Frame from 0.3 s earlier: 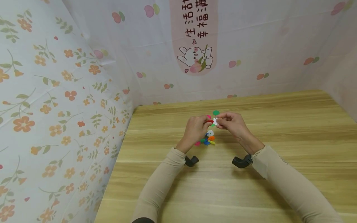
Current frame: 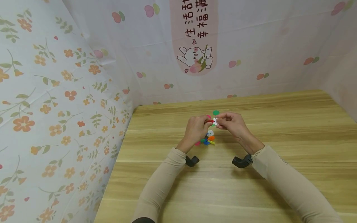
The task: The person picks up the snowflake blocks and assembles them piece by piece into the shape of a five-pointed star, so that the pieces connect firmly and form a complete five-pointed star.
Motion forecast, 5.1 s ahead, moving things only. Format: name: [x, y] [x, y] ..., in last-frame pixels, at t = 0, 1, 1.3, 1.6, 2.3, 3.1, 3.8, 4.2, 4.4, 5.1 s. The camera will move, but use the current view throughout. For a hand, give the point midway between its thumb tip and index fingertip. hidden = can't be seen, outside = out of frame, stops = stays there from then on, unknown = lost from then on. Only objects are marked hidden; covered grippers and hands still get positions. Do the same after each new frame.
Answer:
light green snowflake block: [212, 125] [212, 125] [212, 125] [212, 125] [213, 125] [221, 115] [214, 116] [213, 118] stops
right hand: [219, 119] [220, 115] [217, 119] [215, 122] [215, 125] [223, 117] [217, 114] [216, 116] stops

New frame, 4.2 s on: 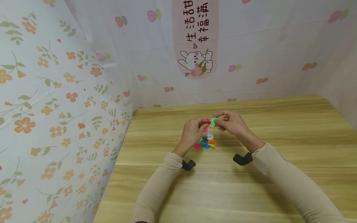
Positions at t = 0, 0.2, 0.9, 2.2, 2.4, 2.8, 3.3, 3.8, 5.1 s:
red snowflake block: [207, 122] [206, 123] [206, 123] [198, 120] [197, 119] [192, 117] [190, 118] [191, 119] [202, 123]
white snowflake block: [213, 125] [211, 125] [211, 126] [203, 123] [201, 122] [197, 121] [196, 121] [196, 122] [207, 128]
light green snowflake block: [214, 121] [212, 122] [212, 122] [204, 119] [202, 118] [198, 117] [197, 117] [197, 118] [209, 124]
pink snowflake block: [205, 130] [205, 130] [205, 130] [205, 130] [205, 130] [205, 130] [205, 130] [207, 131] [217, 122]
left hand: [211, 124] [210, 125] [209, 125] [201, 123] [199, 122] [195, 120] [194, 120] [195, 121] [205, 126]
right hand: [216, 119] [216, 120] [215, 120] [212, 123] [209, 126] [205, 129] [205, 130] [208, 132] [220, 120]

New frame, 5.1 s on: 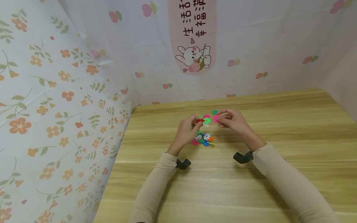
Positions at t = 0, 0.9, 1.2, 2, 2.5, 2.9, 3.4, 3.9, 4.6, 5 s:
red snowflake block: [200, 120] [202, 120] [202, 121] [199, 120] [198, 121] [195, 121] [190, 121] [191, 121] [192, 122] [194, 122]
white snowflake block: [206, 125] [208, 125] [208, 125] [205, 124] [204, 125] [200, 125] [195, 126] [195, 126] [197, 126] [198, 127]
light green snowflake block: [207, 121] [208, 121] [208, 121] [205, 121] [204, 122] [200, 121] [195, 122] [196, 122] [197, 122] [199, 123]
pink snowflake block: [216, 119] [215, 118] [214, 118] [210, 118] [210, 119] [206, 118] [200, 118] [200, 118] [202, 119] [204, 120]
joined white, blue and green snowflake blocks: [206, 136] [206, 136] [206, 136] [206, 136] [206, 136] [206, 136] [206, 136] [204, 136] [208, 132] [213, 127]
left hand: [204, 123] [206, 124] [206, 123] [203, 123] [203, 124] [199, 124] [193, 124] [194, 124] [195, 124] [197, 125]
right hand: [219, 116] [217, 117] [216, 117] [213, 118] [212, 117] [213, 117] [212, 128] [208, 134] [212, 129] [216, 124]

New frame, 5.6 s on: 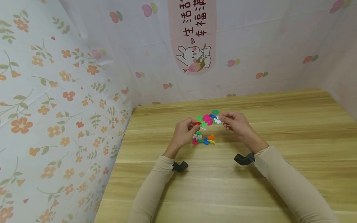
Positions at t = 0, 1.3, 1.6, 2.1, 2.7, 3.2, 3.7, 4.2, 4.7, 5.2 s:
red snowflake block: [197, 123] [201, 124] [201, 124] [202, 124] [201, 124] [201, 125] [201, 128] [200, 130] [202, 132] [203, 131]
white snowflake block: [202, 128] [206, 129] [206, 128] [207, 128] [207, 127] [209, 128] [209, 130] [209, 132] [211, 134] [212, 133]
left hand: [201, 126] [204, 128] [204, 127] [205, 127] [205, 126] [206, 124] [211, 125] stops

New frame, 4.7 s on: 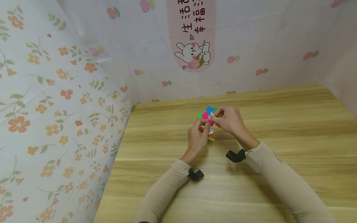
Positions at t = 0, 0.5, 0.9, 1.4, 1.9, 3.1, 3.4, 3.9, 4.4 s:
white snowflake block: [211, 131] [212, 131] [213, 132] [211, 133] [212, 134] [210, 135] [210, 137] [209, 139] [208, 140]
pink snowflake block: [211, 123] [211, 122] [212, 123] [213, 124] [214, 125] [211, 126] [213, 128] [213, 129] [212, 132]
joined white, blue and green snowflake blocks: [211, 114] [212, 114] [212, 115] [212, 116] [215, 118] [214, 120] [215, 122] [216, 122] [222, 113]
left hand: [211, 123] [212, 122] [213, 124] [213, 125] [214, 126] [211, 127] [212, 129] [213, 130] [212, 132]
right hand: [216, 118] [216, 119] [218, 119] [218, 115] [217, 114] [217, 115] [217, 115] [217, 117] [224, 108]

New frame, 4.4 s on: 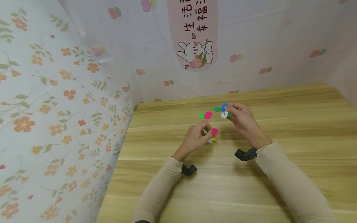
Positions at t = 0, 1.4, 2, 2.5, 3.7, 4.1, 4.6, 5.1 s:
red snowflake block: [203, 133] [205, 128] hidden hidden [206, 148] stops
white snowflake block: [210, 141] [213, 133] [213, 132] [212, 133] [211, 143] stops
light green snowflake block: [205, 132] hidden hidden hidden [206, 142] stops
pink snowflake block: [215, 132] [216, 125] [215, 124] [214, 124] [207, 135] stops
joined white, blue and green snowflake blocks: [225, 113] [218, 117] [216, 116] [214, 115] [202, 128] stops
left hand: [214, 132] [216, 125] [215, 124] [214, 123] [202, 124] stops
right hand: [226, 108] [221, 111] [219, 111] [218, 111] [212, 116] [216, 108] [209, 113] [208, 116]

